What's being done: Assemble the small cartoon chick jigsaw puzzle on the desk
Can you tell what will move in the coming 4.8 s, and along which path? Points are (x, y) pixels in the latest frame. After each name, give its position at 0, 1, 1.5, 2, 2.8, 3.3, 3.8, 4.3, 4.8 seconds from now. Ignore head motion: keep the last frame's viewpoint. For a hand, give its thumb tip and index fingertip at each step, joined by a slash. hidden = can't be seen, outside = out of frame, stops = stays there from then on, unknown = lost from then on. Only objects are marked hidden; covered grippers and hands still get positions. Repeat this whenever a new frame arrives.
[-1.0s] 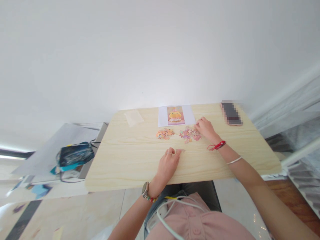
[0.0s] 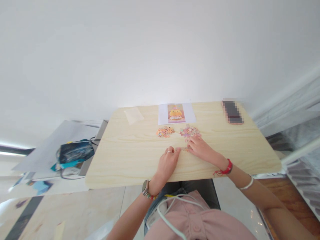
small grayish jigsaw piece: hidden hidden hidden hidden hidden hidden hidden (195, 135) (193, 147)
left hand: (176, 156)/(179, 150) (179, 151)/(183, 148) (180, 154)/(185, 148) (180, 155)/(185, 149) (178, 147)/(181, 141) (183, 139)/(184, 135) (184, 135)/(186, 133) (185, 136)/(187, 132) (180, 156)/(185, 150)
right hand: (187, 149)/(188, 149) (188, 149)/(188, 148) (194, 131)/(196, 131) (197, 132)/(198, 132) (193, 128)/(191, 128) (195, 136)/(194, 133) (195, 135)/(193, 134) (197, 136)/(197, 137) (194, 149)/(194, 150)

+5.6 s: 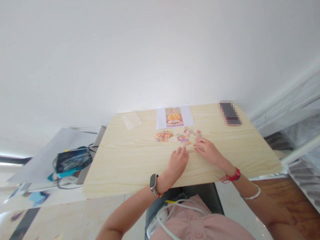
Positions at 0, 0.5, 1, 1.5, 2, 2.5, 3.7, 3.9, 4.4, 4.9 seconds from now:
grayish corner jigsaw piece: hidden hidden hidden hidden (184, 132) (196, 152) (194, 150) (193, 148) stops
left hand: (185, 158)/(187, 155) (175, 152)/(178, 150) (176, 155)/(179, 152) (173, 150)/(175, 145) (174, 152)/(176, 149) (174, 160)/(178, 153) (175, 162)/(178, 153) (174, 160)/(176, 151) (173, 158)/(173, 148) (171, 157)/(171, 149)
right hand: (194, 150)/(192, 150) (195, 133)/(194, 134) (195, 131)/(193, 131) (183, 135)/(182, 133) (182, 139)/(184, 136) (197, 153)/(197, 148) (195, 151)/(196, 153) (194, 149)/(194, 151) (195, 136)/(193, 137) (194, 131)/(194, 131)

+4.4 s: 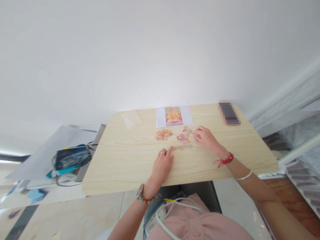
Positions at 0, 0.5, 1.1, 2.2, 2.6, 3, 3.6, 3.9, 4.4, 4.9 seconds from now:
small grayish jigsaw piece: hidden (193, 127) (194, 153) (191, 149) stops
left hand: (172, 157)/(172, 147) (170, 156)/(170, 148) (169, 156)/(172, 149) (185, 156)/(189, 152) (185, 156)/(188, 152) (177, 153)/(180, 145) (169, 157)/(172, 148) (169, 158)/(174, 149) (168, 157)/(169, 147) (168, 157)/(170, 150)
right hand: (194, 136)/(192, 136) (193, 131)/(193, 131) (194, 156)/(196, 157) (192, 150)/(193, 150) (192, 151)/(193, 152) (203, 137)/(200, 138) (190, 133)/(190, 131) (187, 128)/(184, 126) (186, 129)/(185, 128) (190, 136)/(190, 135)

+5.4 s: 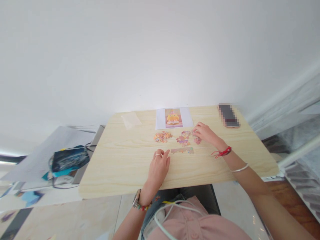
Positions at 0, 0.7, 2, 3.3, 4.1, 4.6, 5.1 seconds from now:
small pinkish jigsaw piece: hidden (196, 132) (176, 155) stops
left hand: (168, 157)/(169, 151) (166, 159)/(167, 152) (173, 160)/(175, 159) (171, 156)/(172, 156) (167, 154)/(169, 150) (167, 156)/(169, 152) (167, 156)/(169, 152)
right hand: (194, 133)/(194, 135) (195, 134)/(194, 134) (178, 158)/(179, 159) (175, 155)/(176, 156) (197, 140)/(197, 140) (198, 139)/(198, 139) (195, 132)/(194, 130)

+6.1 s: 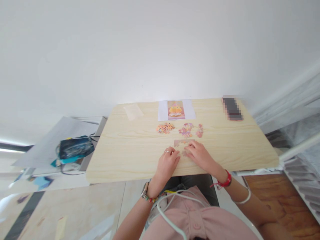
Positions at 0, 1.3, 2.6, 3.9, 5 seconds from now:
small grayish jigsaw piece: (184, 153) (194, 147) stops
small pinkish jigsaw piece: hidden hidden (199, 128) (176, 149) (176, 149)
left hand: (178, 157)/(179, 154) (190, 149)/(190, 149) (175, 148)/(177, 144) (172, 151)/(174, 147) (172, 147)/(173, 146)
right hand: (186, 154)/(185, 153) (195, 148)/(194, 148) (202, 132)/(199, 130) (178, 149)/(179, 149) (209, 131)/(206, 130)

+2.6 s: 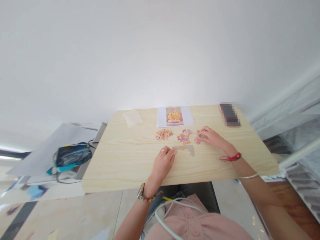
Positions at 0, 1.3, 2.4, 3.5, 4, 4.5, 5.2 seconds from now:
small pinkish jigsaw piece: (198, 134) (174, 155) (174, 155) (174, 155) (174, 155) hidden hidden
small pinkish jigsaw piece: hidden (205, 136) (205, 136) (192, 156) stops
left hand: (173, 155)/(175, 151) (170, 158)/(173, 154) (170, 154)/(172, 153) (187, 163)/(190, 160) (188, 163)/(190, 160) (186, 162)/(188, 160) (175, 156)/(178, 153)
right hand: (201, 138)/(197, 136) (177, 155)/(178, 156) (207, 138)/(204, 136) (194, 158)/(194, 158) (194, 158)/(194, 158) (199, 151)/(197, 151) (197, 146)/(194, 144)

